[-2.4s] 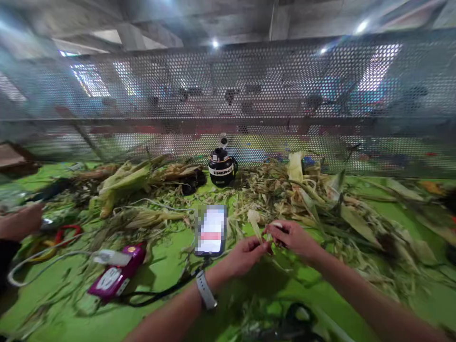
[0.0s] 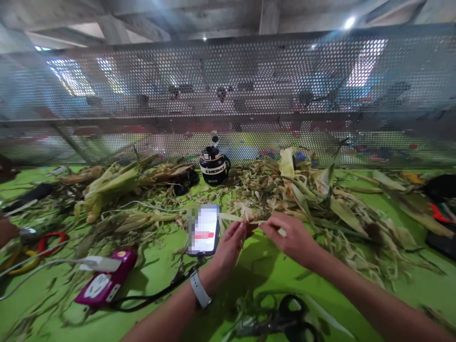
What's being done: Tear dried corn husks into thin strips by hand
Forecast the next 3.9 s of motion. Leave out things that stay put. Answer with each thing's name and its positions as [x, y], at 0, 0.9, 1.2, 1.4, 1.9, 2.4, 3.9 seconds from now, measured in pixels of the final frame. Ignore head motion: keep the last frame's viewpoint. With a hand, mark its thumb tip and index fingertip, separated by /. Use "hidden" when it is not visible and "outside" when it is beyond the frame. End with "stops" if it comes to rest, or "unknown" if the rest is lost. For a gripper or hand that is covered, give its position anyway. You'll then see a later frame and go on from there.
pale corn husk strip: [247, 221] [245, 228] [245, 227] [244, 226] [242, 226] [252, 233] [251, 230]
left hand: [247, 225]/[252, 224] [252, 228]/[253, 230] [249, 227]/[248, 229] [250, 226]/[247, 230] [253, 230]/[255, 229] [250, 226]/[250, 240] [248, 226]/[255, 228]
right hand: [262, 228]/[264, 236] [253, 239]/[259, 249] [255, 242]/[265, 252] [256, 239]/[263, 250] [253, 236]/[257, 243] [255, 232]/[256, 239] [251, 245]/[256, 252]

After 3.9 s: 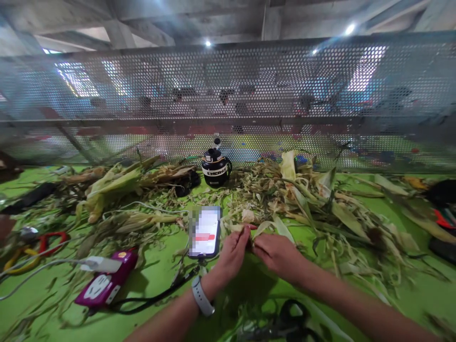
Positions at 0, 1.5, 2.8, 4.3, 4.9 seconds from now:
pale corn husk strip: [252, 233] [256, 234] [256, 231] [259, 245] [261, 248]
left hand: [249, 229]/[257, 231] [261, 239]/[263, 245] [262, 240]/[265, 241] [272, 255]/[264, 269] [270, 253]/[264, 264]
right hand: [252, 248]/[257, 255] [260, 231]/[260, 235] [259, 227]/[261, 236] [253, 239]/[256, 244] [264, 244]/[272, 254]

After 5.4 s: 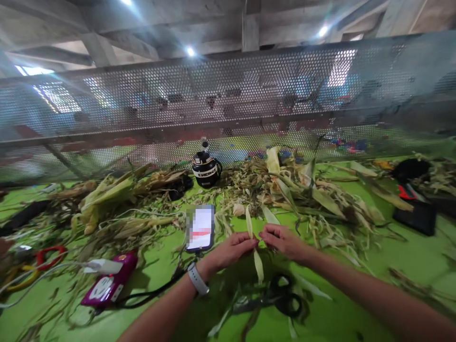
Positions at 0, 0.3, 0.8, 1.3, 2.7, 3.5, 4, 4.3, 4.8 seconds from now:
pale corn husk strip: [254, 246] [244, 230] [247, 235] [248, 240] [243, 230] [247, 235] [238, 229] [250, 247] [246, 249]
left hand: [260, 241]/[254, 251] [245, 225]/[254, 237] [248, 240]/[254, 240] [250, 242]/[253, 247] [242, 230]/[251, 231] [251, 237]/[256, 235] [243, 229]/[247, 233] [252, 238]/[253, 251] [252, 243]/[252, 257]
right hand: [258, 235]/[268, 245] [272, 217]/[270, 220] [255, 241]/[264, 255] [256, 241]/[263, 253] [273, 220]/[274, 235] [248, 255]/[260, 268] [266, 227]/[271, 243] [261, 237]/[250, 234] [258, 241]/[259, 245]

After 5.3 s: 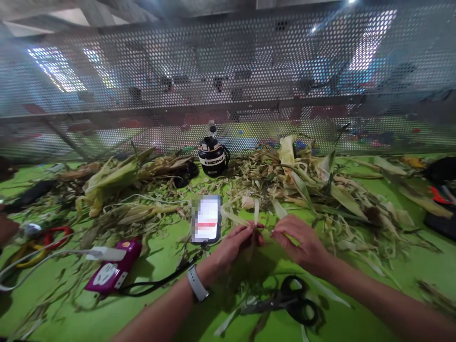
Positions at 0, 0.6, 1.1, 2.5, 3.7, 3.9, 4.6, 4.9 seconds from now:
pale corn husk strip: [253, 226] [246, 223] [255, 233] [266, 230] [263, 232] [258, 227] [258, 233] [266, 238]
left hand: [253, 227]/[261, 229] [252, 225]/[253, 218] [262, 238]/[258, 231] [261, 242]/[263, 241] [263, 237]/[260, 231] [259, 231]/[257, 226] [257, 229]/[261, 226] [264, 238]/[262, 251]
right hand: [276, 234]/[273, 239] [262, 242]/[265, 250] [269, 233]/[270, 238] [271, 237]/[267, 239] [266, 234]/[264, 234] [262, 247]/[264, 225] [271, 254]/[261, 251] [276, 230]/[272, 232]

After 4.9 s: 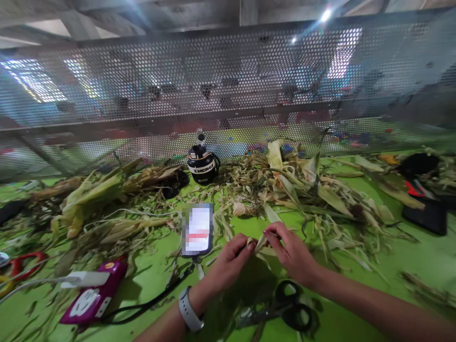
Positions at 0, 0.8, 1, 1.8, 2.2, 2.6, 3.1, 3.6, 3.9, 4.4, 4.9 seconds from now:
pale corn husk strip: [258, 244] [259, 241] [257, 241] [259, 245] [256, 249] [256, 248] [258, 250] [260, 251] [261, 250] [266, 261] [268, 267]
left hand: [255, 244]/[254, 258] [254, 245]/[249, 243] [252, 241]/[247, 241] [256, 247]/[249, 244] [254, 251]/[252, 248] [256, 251]/[255, 250] [255, 255]/[255, 252] [247, 261]/[257, 257] [250, 263]/[257, 255] [270, 274]/[264, 286] [270, 269]/[270, 279]
right hand: [267, 235]/[264, 237] [266, 233]/[264, 227] [266, 255]/[259, 238] [263, 248]/[273, 261] [258, 251]/[264, 258] [258, 247]/[263, 244] [258, 250]/[262, 243] [258, 249]/[262, 250] [258, 251]/[263, 254] [260, 244]/[264, 248] [258, 238]/[262, 240]

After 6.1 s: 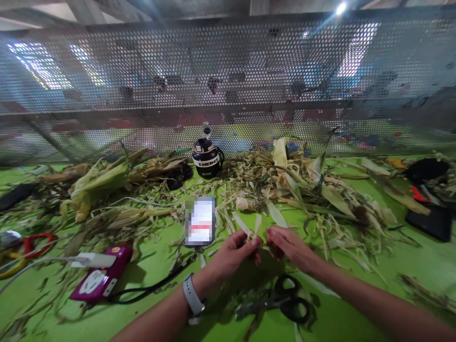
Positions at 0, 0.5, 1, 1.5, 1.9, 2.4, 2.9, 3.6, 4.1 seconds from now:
pale corn husk strip: [254, 237] [248, 231] [249, 228] [248, 228] [249, 228] [251, 232] [254, 243] [259, 257] [265, 272]
left hand: [262, 242]/[261, 246] [254, 233]/[254, 242] [255, 233]/[258, 227] [251, 229]/[253, 233] [253, 232]/[257, 229] [255, 233]/[259, 231] [259, 245]/[260, 252] [276, 267]/[273, 277] [275, 267]/[275, 283]
right hand: [265, 233]/[271, 250] [263, 236]/[266, 241] [255, 250]/[257, 248] [267, 241]/[267, 243] [255, 250]/[261, 257] [254, 272]/[263, 280] [264, 232]/[270, 244] [258, 252]/[251, 245] [259, 242]/[256, 244]

